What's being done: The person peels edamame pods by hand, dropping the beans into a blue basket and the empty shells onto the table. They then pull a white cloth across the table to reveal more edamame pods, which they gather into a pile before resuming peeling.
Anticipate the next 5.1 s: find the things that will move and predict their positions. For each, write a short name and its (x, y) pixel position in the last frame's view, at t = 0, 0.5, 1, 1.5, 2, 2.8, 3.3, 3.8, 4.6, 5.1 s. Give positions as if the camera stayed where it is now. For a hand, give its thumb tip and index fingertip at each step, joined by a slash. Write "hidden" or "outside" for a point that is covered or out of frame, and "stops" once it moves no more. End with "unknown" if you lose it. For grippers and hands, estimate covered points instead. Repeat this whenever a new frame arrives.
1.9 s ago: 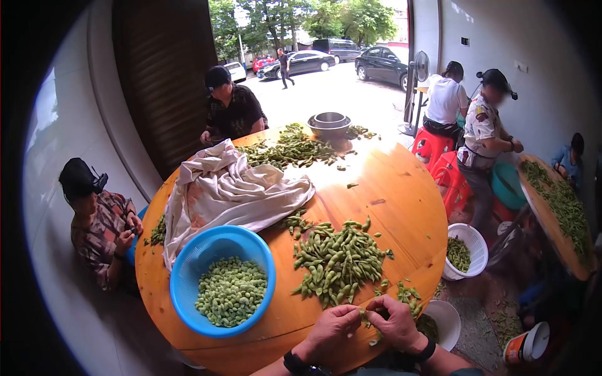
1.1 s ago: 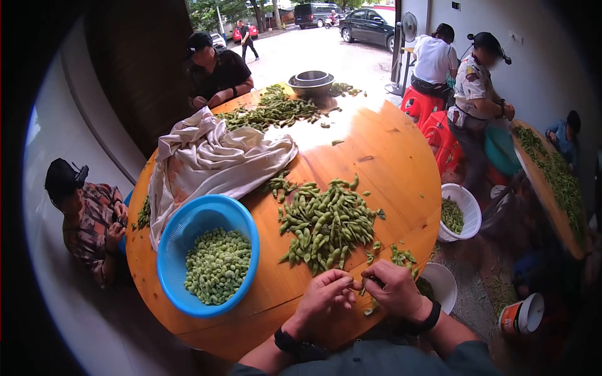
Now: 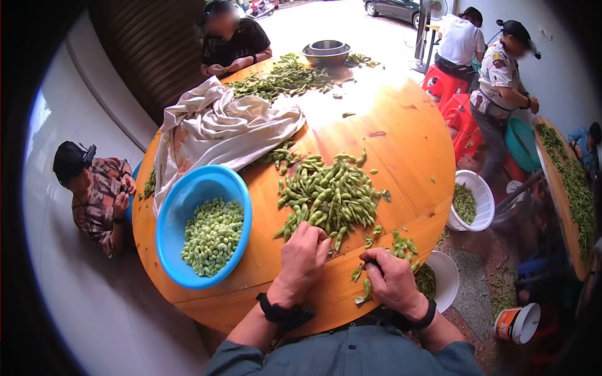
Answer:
green edamame pod: hidden (347, 255) (352, 261) (351, 266) (351, 264) (343, 255) (348, 270) (357, 268) (353, 264) (347, 265)
left hand: (327, 240)/(319, 237) (339, 256)/(343, 257) (350, 269)/(346, 267) (345, 264)/(349, 269) (339, 263)/(351, 269) (339, 257)/(344, 248) (336, 258)/(345, 265) (353, 274)/(354, 272) (347, 272)/(346, 270) (346, 274)/(344, 273)
right hand: (371, 263)/(367, 255) (360, 261)/(356, 253) (359, 262)/(357, 254) (359, 263)/(357, 259) (363, 255)/(359, 253) (359, 264)/(357, 256) (364, 266)/(360, 250) (359, 269)/(357, 266) (361, 266)/(358, 260) (357, 263)/(355, 257)

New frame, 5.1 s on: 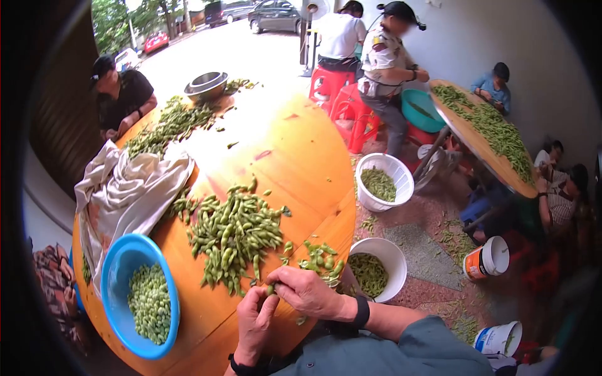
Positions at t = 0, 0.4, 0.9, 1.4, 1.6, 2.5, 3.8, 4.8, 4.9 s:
left hand: (274, 298)/(272, 298) (271, 299)/(276, 300) (270, 291)/(277, 297) (252, 283)/(260, 295) (241, 282)/(252, 291) (259, 286)/(264, 288) (260, 287)/(275, 289) (281, 301)/(270, 297) (281, 301)/(270, 296)
right hand: (277, 285)/(272, 281) (278, 293)/(272, 292) (276, 291)/(273, 291) (273, 287)/(269, 286) (279, 275)/(276, 277) (270, 283)/(273, 281) (277, 307)/(280, 300) (278, 293)/(277, 292) (279, 294)/(278, 294)

